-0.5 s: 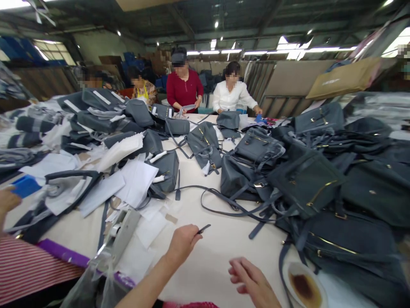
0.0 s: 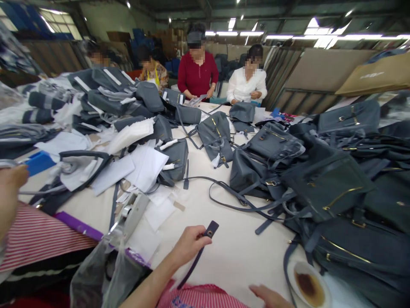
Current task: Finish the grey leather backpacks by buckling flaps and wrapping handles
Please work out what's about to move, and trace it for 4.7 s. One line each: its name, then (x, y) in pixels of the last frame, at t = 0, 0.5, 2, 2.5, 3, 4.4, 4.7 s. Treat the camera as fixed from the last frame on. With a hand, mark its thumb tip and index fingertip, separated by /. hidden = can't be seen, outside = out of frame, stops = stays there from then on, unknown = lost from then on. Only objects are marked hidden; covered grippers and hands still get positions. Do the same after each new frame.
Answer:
grey leather backpack with gold buckle: (324, 190) (324, 190) (331, 172) (339, 166) (244, 243) (253, 239) (258, 240)
short dark leather strap with tab: (210, 232) (235, 272) (213, 208) hidden hidden hidden hidden
left hand: (209, 239)/(205, 246) (233, 279)/(226, 277) unknown

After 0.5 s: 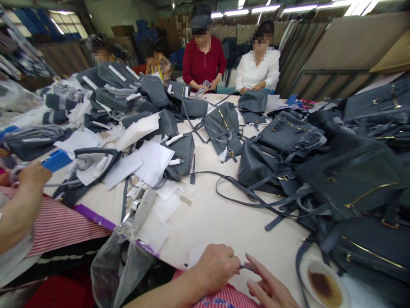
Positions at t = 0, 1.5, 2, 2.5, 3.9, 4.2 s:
grey leather backpack with gold buckle: (356, 180) (356, 166) (368, 160) (252, 241) (262, 237) (268, 239)
short dark leather strap with tab: (242, 267) (219, 204) hidden hidden hidden hidden

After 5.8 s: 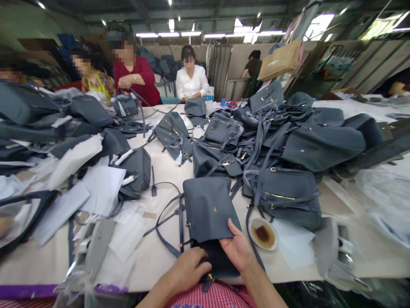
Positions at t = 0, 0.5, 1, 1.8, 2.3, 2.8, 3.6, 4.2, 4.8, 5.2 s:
left hand: (208, 265)/(211, 263) (200, 240)/(195, 213) (197, 229)/(198, 209) (200, 238)/(202, 246) (219, 229)/(203, 234) (204, 231)/(205, 237) (199, 228)/(202, 229) (213, 231)/(205, 234) (209, 227)/(200, 232) (208, 234)/(206, 238)
right hand: (228, 218)/(223, 210) (229, 231)/(223, 230) (232, 279)/(223, 266) (218, 237)/(215, 237) (214, 227)/(212, 229) (213, 227)/(210, 226) (214, 223)/(211, 221) (212, 221)/(208, 215) (212, 222)/(209, 220) (213, 226)/(210, 224)

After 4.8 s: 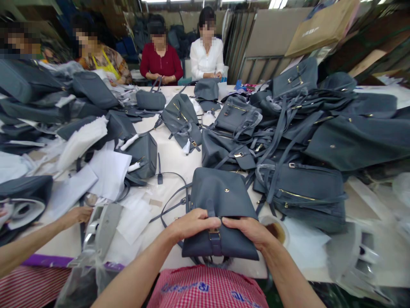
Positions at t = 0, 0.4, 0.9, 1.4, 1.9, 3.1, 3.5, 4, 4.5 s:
left hand: (219, 226)/(208, 229) (218, 234)/(214, 237) (212, 216)/(205, 230) (217, 215)/(209, 227) (217, 210)/(210, 221) (216, 216)/(214, 232) (218, 218)/(215, 236) (214, 210)/(211, 225) (213, 199)/(208, 211)
right hand: (222, 221)/(218, 216) (224, 225)/(219, 221) (225, 228)/(224, 225) (228, 228)/(220, 233) (216, 233)/(222, 226) (221, 234)/(220, 226) (224, 234)/(224, 229) (225, 231)/(223, 221) (223, 224)/(216, 224)

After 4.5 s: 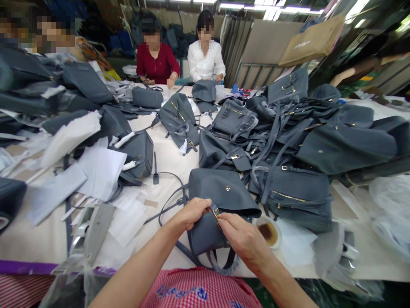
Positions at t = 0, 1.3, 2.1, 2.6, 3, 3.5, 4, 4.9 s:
grey leather backpack with gold buckle: (218, 208) (221, 211) (230, 211) (228, 217) (211, 218) (214, 212) (209, 212) (210, 223)
left hand: (213, 200)/(208, 212) (208, 205)/(201, 220) (223, 233)/(234, 243) (216, 228)/(221, 241) (192, 207)/(187, 222) (207, 226)/(191, 215) (196, 226)/(199, 219) (189, 272)/(197, 277)
right hand: (224, 226)/(216, 226) (227, 250)/(231, 270) (243, 267)/(236, 242) (249, 234)/(243, 219) (217, 217)/(216, 199) (214, 210)/(208, 207) (214, 211)/(208, 214) (255, 247)/(253, 239)

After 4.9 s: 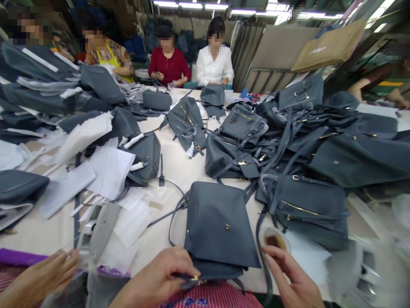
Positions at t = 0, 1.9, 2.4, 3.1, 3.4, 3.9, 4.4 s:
grey leather backpack with gold buckle: (218, 231) (204, 244) (199, 240) (205, 238) (205, 237) (204, 240) (204, 241)
left hand: (195, 282)/(203, 288) (178, 244)/(179, 237) (157, 229)/(162, 235) (171, 234)/(171, 242) (170, 230)/(170, 238) (172, 237)/(173, 248) (151, 229)/(152, 232)

